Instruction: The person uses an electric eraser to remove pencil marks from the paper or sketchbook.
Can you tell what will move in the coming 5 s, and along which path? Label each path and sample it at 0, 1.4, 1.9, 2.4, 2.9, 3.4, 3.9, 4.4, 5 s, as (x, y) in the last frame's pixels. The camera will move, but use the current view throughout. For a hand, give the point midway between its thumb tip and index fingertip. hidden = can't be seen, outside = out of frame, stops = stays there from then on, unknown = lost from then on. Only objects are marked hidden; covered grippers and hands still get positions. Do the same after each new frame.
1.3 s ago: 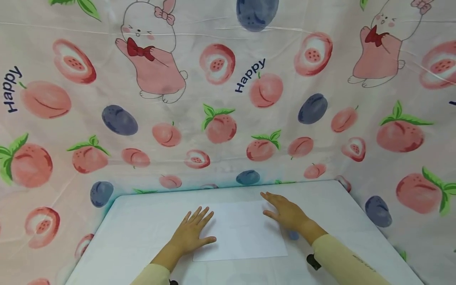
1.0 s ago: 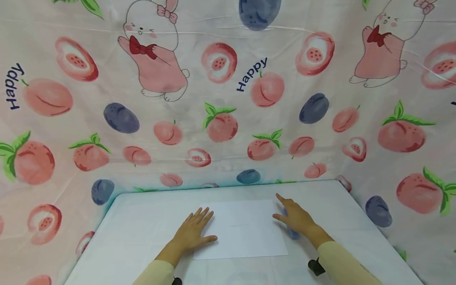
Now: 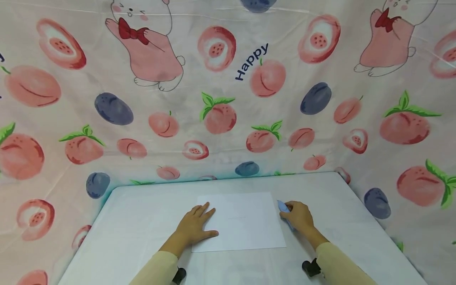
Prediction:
light blue electric eraser: (285, 212) (274, 208) (269, 211) (262, 215) (259, 217) stops
right hand: (284, 209) (270, 205) (264, 208) (259, 209) (256, 211) (256, 213) stops

